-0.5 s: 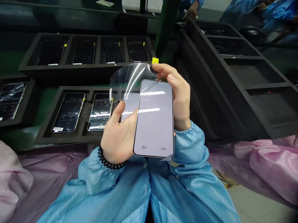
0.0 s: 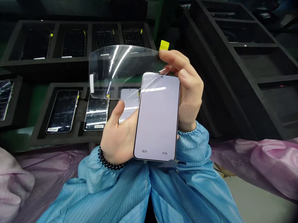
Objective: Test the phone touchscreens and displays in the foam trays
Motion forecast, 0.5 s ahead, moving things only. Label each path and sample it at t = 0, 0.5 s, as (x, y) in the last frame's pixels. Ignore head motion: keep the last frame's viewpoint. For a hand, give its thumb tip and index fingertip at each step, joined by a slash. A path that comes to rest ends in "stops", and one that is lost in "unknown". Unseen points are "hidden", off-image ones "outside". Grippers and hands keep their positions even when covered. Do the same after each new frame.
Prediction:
clear protective film with yellow tab: (123, 69) (135, 75)
right hand: (156, 81)/(149, 58) (176, 71)/(157, 63)

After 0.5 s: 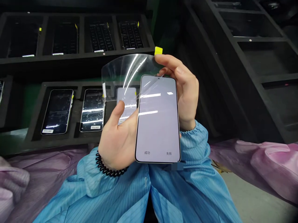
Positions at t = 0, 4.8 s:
smartphone with barcode label: (158, 119) (159, 109)
smartphone with barcode label: (127, 103) (152, 134)
clear protective film with yellow tab: (127, 103) (148, 131)
left hand: (125, 98)/(154, 98) (144, 116)/(164, 119)
right hand: (173, 70)/(152, 61) (163, 102)/(154, 112)

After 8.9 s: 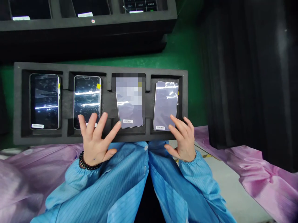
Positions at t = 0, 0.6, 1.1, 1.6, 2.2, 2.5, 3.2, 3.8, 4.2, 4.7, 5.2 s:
left hand: (119, 151)/(122, 125) (117, 148)/(118, 121) (142, 126)/(144, 112) (115, 149)/(120, 124) (109, 140)/(107, 100) (114, 110)/(123, 74) (127, 107)/(129, 85) (115, 119)/(122, 93) (129, 104)/(134, 85) (140, 94)/(139, 88) (141, 95)/(139, 91)
right hand: (165, 145)/(166, 126) (164, 143)/(170, 124) (166, 144)/(168, 128) (163, 144)/(162, 127) (177, 135)/(179, 119) (180, 109)/(175, 97) (173, 109)/(176, 89) (179, 116)/(173, 108) (178, 106)/(178, 94) (175, 90)/(169, 83) (181, 99)/(172, 93)

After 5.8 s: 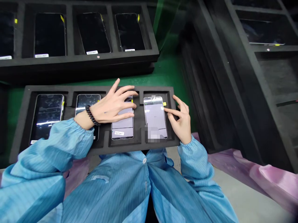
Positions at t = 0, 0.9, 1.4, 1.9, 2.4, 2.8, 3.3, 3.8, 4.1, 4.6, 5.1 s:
black four-slot foam tray: (102, 125) (102, 125) (102, 125) (102, 125) (102, 125) (102, 125) (102, 125) (102, 125) (102, 125) (112, 121) (123, 122)
left hand: (135, 112)/(134, 108) (96, 121)/(108, 88) (120, 129)/(122, 109) (112, 133)/(115, 109) (123, 120)/(128, 109) (125, 122)/(129, 112) (125, 125)/(134, 111) (126, 125)/(132, 108) (99, 127)/(106, 102) (57, 149)/(67, 139) (92, 188)/(100, 161)
right hand: (170, 112)/(162, 109) (173, 119)/(169, 110) (156, 128)/(156, 113) (161, 126)/(165, 109) (167, 120)/(163, 112) (172, 124)/(164, 121) (170, 124)/(162, 116) (170, 122)/(163, 112) (176, 123)/(177, 109) (173, 130)/(180, 114) unknown

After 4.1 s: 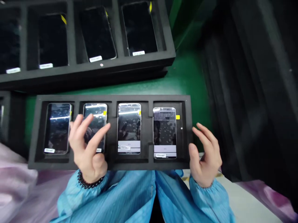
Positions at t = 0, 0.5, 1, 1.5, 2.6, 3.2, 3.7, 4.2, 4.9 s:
black four-slot foam tray: (112, 132) (117, 134) (127, 141) (135, 135) (115, 144) (125, 137) stops
left hand: (97, 157)/(107, 124) (63, 164)/(74, 151) (93, 215)/(103, 180) (96, 156)/(97, 142) (31, 177)/(40, 150) (82, 166)/(47, 143) (54, 157)/(48, 142) (71, 155)/(70, 138) (57, 175)/(62, 152)
right hand: (190, 143)/(194, 128) (185, 148)/(196, 128) unknown

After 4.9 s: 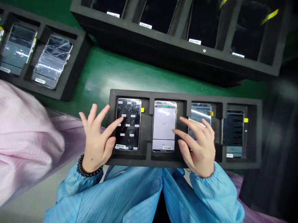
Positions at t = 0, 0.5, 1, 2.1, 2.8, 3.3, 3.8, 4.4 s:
left hand: (112, 136)/(123, 117) (117, 150)/(129, 128) (117, 138)/(126, 119) (110, 138)/(119, 118) (122, 119)/(123, 100) (133, 122)/(137, 98) (120, 130)/(127, 104) (129, 123)/(134, 102)
right hand: (180, 138)/(174, 132) (173, 154)/(169, 146) (179, 123)/(173, 113) (179, 127)/(173, 115) (178, 129)/(172, 117) (178, 130)/(171, 118) (174, 143)/(170, 131) (176, 136)/(173, 123)

